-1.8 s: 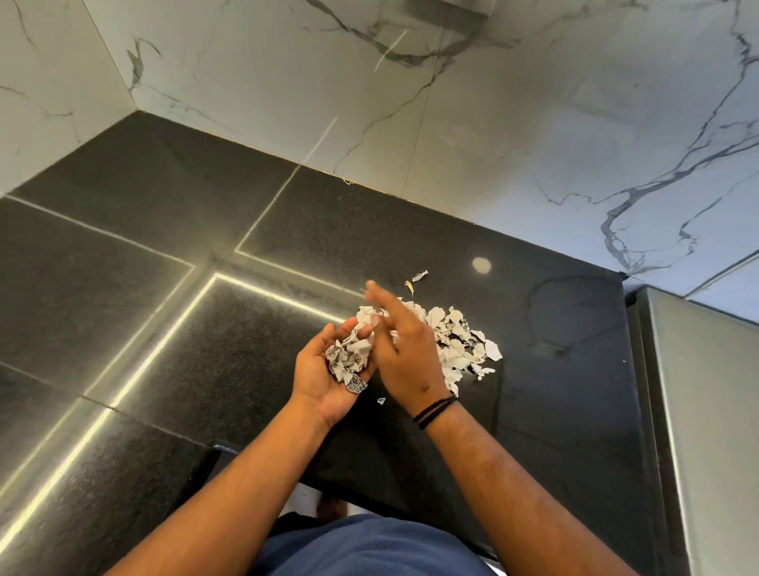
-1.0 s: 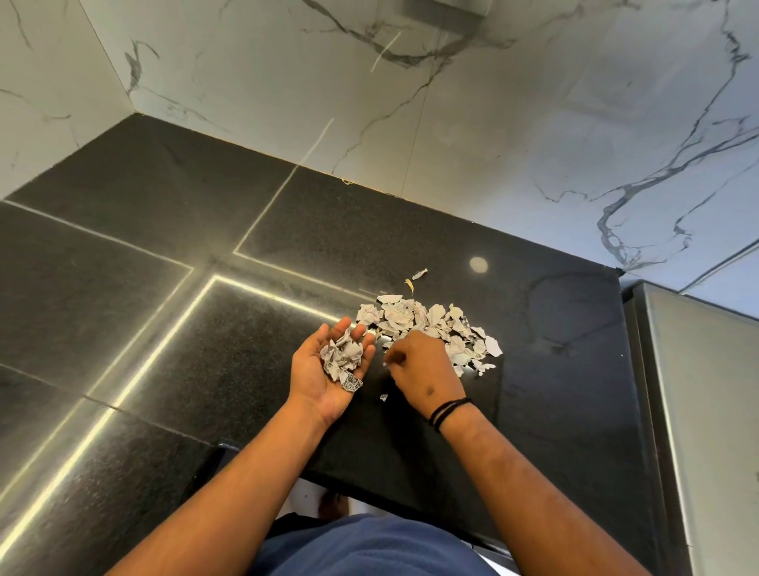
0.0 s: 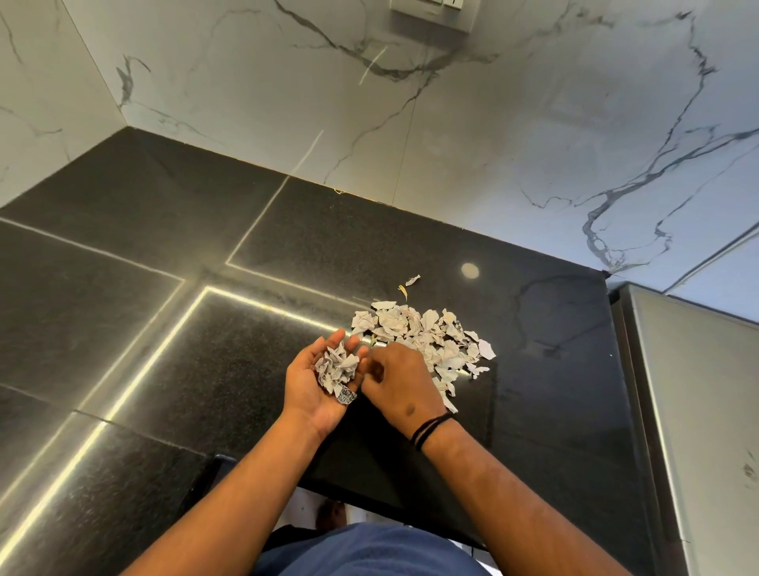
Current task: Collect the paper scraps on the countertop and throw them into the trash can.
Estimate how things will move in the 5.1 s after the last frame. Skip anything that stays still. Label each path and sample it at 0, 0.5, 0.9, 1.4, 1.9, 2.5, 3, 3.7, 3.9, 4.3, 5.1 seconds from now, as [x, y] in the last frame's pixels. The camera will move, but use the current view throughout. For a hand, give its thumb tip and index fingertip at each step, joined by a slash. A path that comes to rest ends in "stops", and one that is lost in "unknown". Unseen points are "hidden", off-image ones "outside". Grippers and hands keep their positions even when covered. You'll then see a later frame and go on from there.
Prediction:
first handful of paper scraps: [337, 372] [339, 372] [338, 363] [332, 357] [335, 349] [319, 351] [326, 341] [296, 350] [278, 351] [224, 374] [177, 400]
left hand: [331, 339]/[351, 333] [329, 341]/[352, 336] [321, 333]/[349, 332] [317, 327]/[341, 321] [318, 321]/[348, 316] [313, 324]/[327, 316] [324, 317]/[335, 308] [285, 322]/[304, 316] [265, 321]/[286, 311] [208, 347]/[227, 337] [155, 376]/[175, 359]
right hand: [370, 372]/[368, 378] [400, 349]/[390, 345] [346, 333]/[343, 328] [401, 348]/[393, 350] [345, 313]/[341, 309] [372, 319]/[362, 319] [370, 312]/[349, 299] [347, 303]/[333, 304] [274, 313]/[265, 309] [254, 317]/[239, 316] [240, 348]/[232, 357]

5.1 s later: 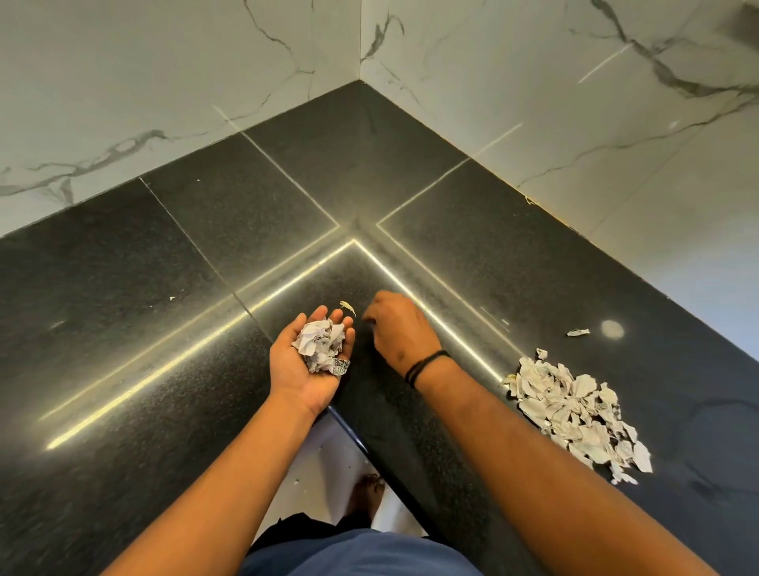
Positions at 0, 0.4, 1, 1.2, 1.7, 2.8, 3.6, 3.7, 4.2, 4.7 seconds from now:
first handful of paper scraps: [321, 346] [317, 349] [386, 460] [355, 569] outside outside hidden hidden hidden hidden
left hand: [312, 315]/[331, 308] [304, 319]/[325, 310] [362, 403]/[385, 395] [328, 503]/[351, 491] outside outside outside outside [531, 489]/[535, 485] [501, 388]/[507, 388]
right hand: [383, 323]/[373, 327] [361, 312]/[360, 315] [400, 439]/[397, 438] [372, 526]/[368, 533] outside outside outside [468, 565]/outside [555, 495]/[540, 487] [561, 333]/[570, 325]

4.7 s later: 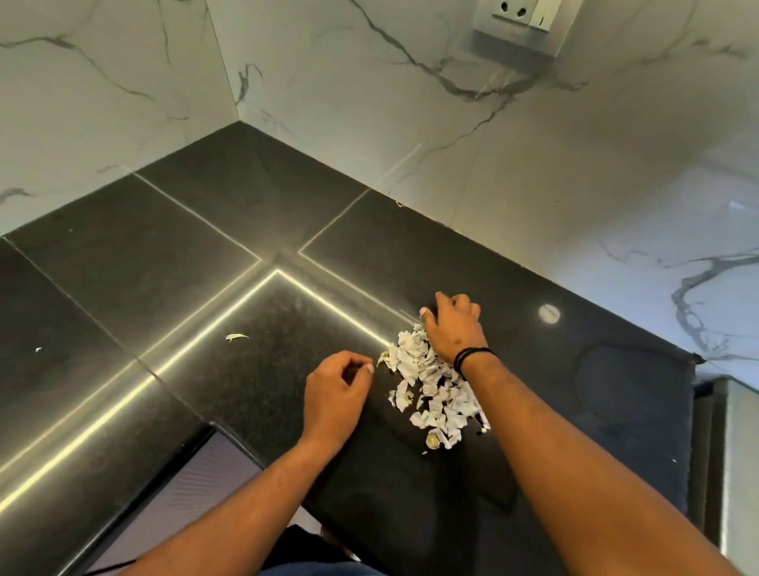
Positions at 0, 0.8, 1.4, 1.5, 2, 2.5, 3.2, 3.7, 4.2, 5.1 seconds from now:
second handful of paper scraps: [433, 386] [420, 408] [374, 334] [374, 344] [352, 360] [355, 362] [349, 379] [339, 374] [339, 378] [346, 387]
left hand: [369, 367]/[372, 366] [384, 372]/[388, 332] [366, 324]/[385, 327] [354, 323]/[371, 322] [332, 333]/[352, 333] [339, 332]/[357, 329] [336, 336]/[360, 332] [331, 335]/[350, 329] [328, 339]/[350, 333] [341, 347]/[362, 345]
right hand: [425, 309]/[437, 303] [406, 362]/[397, 352] [378, 332]/[366, 321] [404, 326]/[391, 314] [394, 378]/[390, 379] [401, 350]/[383, 331] [357, 352]/[348, 343] [368, 430]/[366, 396] [384, 381]/[378, 376] [427, 414]/[416, 415]

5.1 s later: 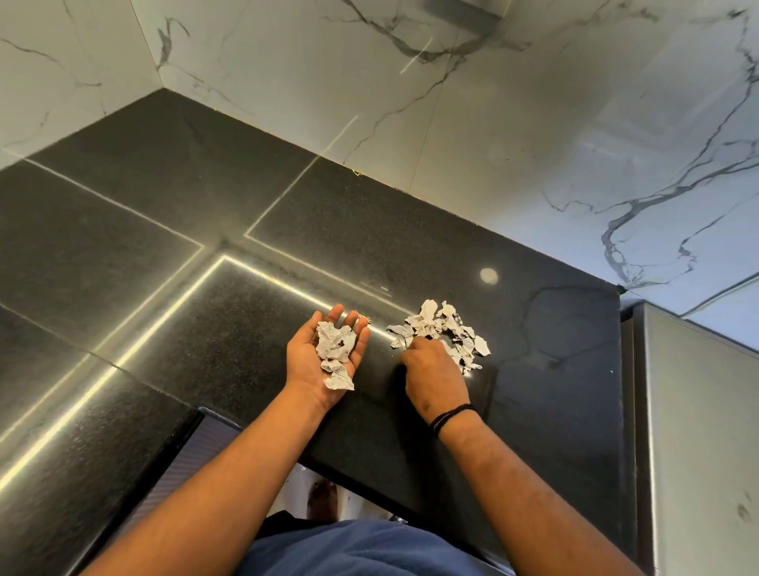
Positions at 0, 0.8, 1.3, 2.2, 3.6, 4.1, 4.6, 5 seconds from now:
second handful of paper scraps: [336, 352] [355, 348] [348, 350] [367, 330] outside outside outside outside
left hand: [327, 314]/[347, 309] [347, 309]/[368, 305] [341, 310]/[362, 307] [363, 295]/[393, 292] outside outside outside outside
right hand: [415, 364]/[404, 367] [401, 363]/[434, 329] [390, 346]/[396, 330] [376, 312]/[371, 298] outside outside outside outside

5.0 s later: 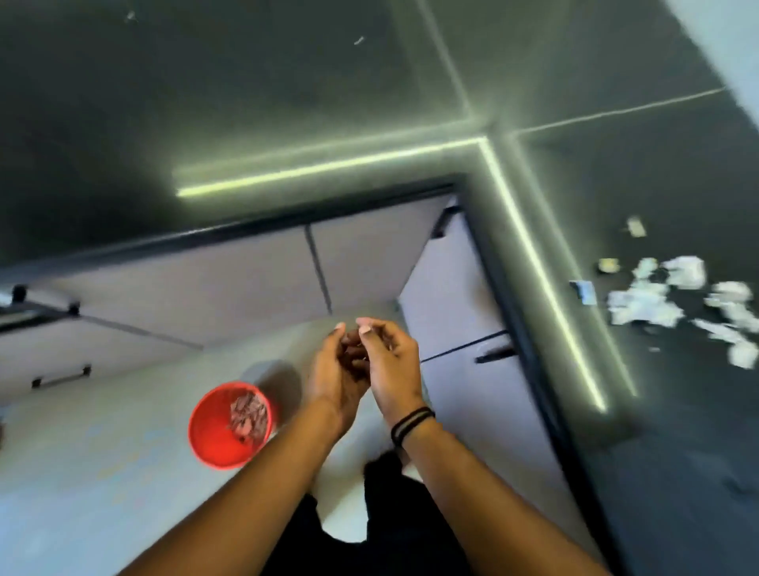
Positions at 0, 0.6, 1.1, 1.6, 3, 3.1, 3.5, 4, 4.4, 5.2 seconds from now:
third handful of paper scraps: [676, 299] [676, 299] [665, 288] [670, 295] [666, 252] [658, 260] [672, 274] [704, 249] [639, 228] [664, 243]
left hand: [348, 330]/[368, 337] [629, 320]/[592, 242] [676, 246]/[651, 204] [723, 245]/[720, 212] [720, 195]/[694, 198] [709, 195]/[687, 205] [673, 217]/[688, 218] [716, 203]/[750, 233] [669, 196]/[699, 203] [695, 222]/[716, 233]
right hand: [361, 329]/[354, 328] [757, 323]/outside [740, 263]/[736, 251] [735, 277]/[748, 262] [653, 256]/[672, 246] [665, 257]/[667, 256] [695, 261]/[690, 262] outside/[736, 197] outside [720, 230]/[749, 205]

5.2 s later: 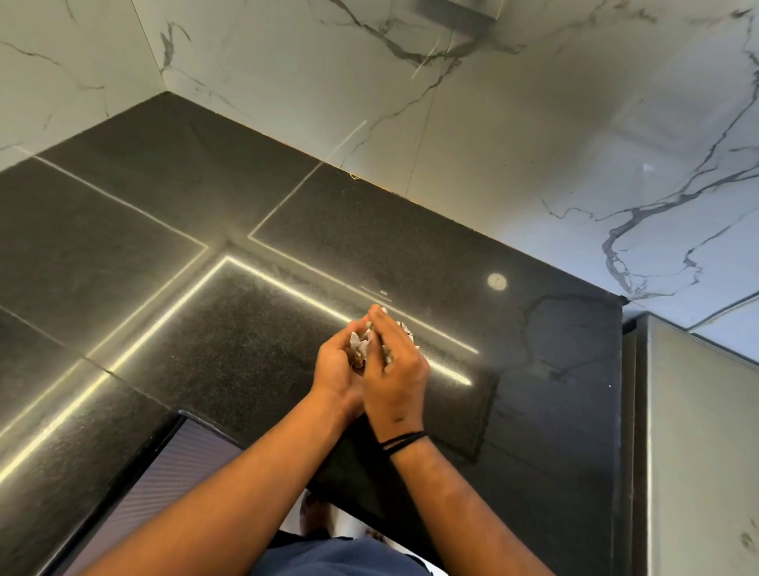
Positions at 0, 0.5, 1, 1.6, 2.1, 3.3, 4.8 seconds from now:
third handful of paper scraps: [363, 348] [349, 351] [321, 360] [352, 365] [349, 381] [365, 379] [237, 573]
left hand: [366, 324]/[385, 318] [339, 319]/[359, 312] [312, 334]/[332, 324] [345, 335]/[365, 328] [343, 350]/[361, 342] [345, 348]/[364, 336] [206, 552]/[215, 540]
right hand: [376, 335]/[377, 308] [405, 333]/[421, 304] [363, 343]/[383, 302] [389, 380]/[396, 347] [381, 365]/[395, 369] [383, 356]/[373, 351] [224, 544]/[205, 509]

